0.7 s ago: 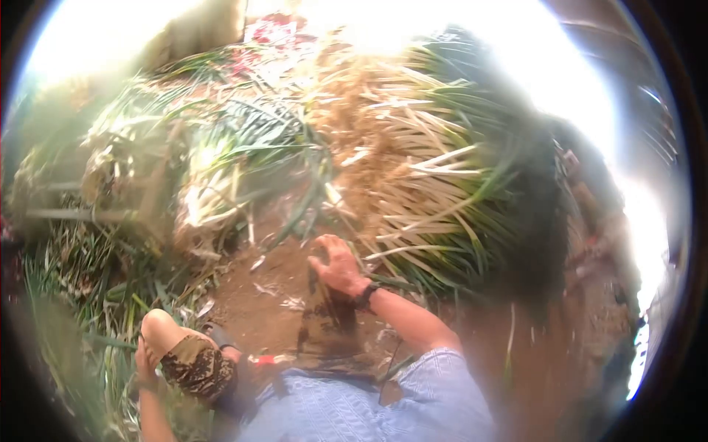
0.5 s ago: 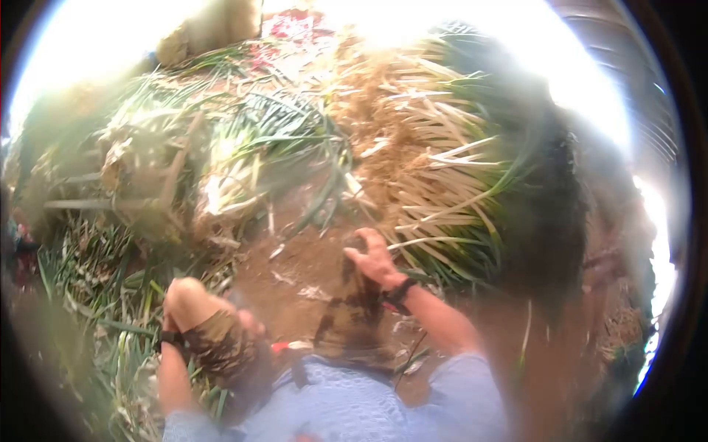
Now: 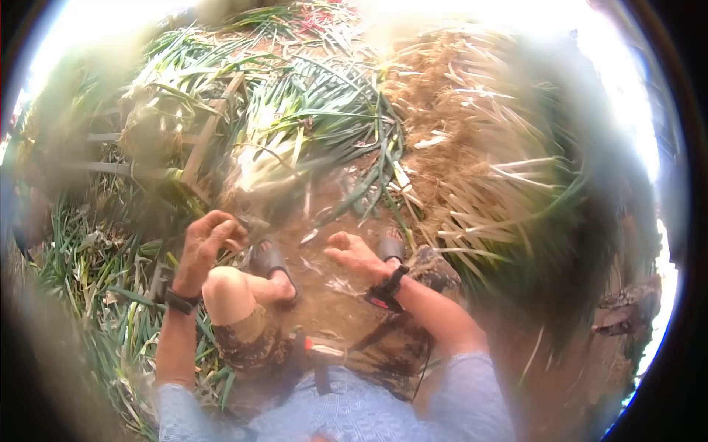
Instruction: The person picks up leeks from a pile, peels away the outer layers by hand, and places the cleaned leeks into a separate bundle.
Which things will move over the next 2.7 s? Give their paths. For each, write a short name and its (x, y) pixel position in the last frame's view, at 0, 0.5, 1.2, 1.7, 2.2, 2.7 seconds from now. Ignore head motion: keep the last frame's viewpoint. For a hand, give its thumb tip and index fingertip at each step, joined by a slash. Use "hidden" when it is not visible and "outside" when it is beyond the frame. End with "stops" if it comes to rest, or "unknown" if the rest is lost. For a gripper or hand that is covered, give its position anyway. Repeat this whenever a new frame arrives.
bunch of loose green leek leaves: (371, 186) (371, 186) (381, 185) (288, 180) (121, 243) (152, 347)
left hand: (232, 224)/(239, 228) (311, 192)/(317, 192) (291, 157)/(295, 165) (283, 146)/(275, 147) (96, 221)/(100, 223) (156, 347)/(154, 353)
right hand: (327, 249)/(329, 241) (382, 163)/(397, 157) (377, 144)/(387, 142) (286, 152)/(282, 148) (202, 140)/(183, 133) (122, 143)/(57, 219)

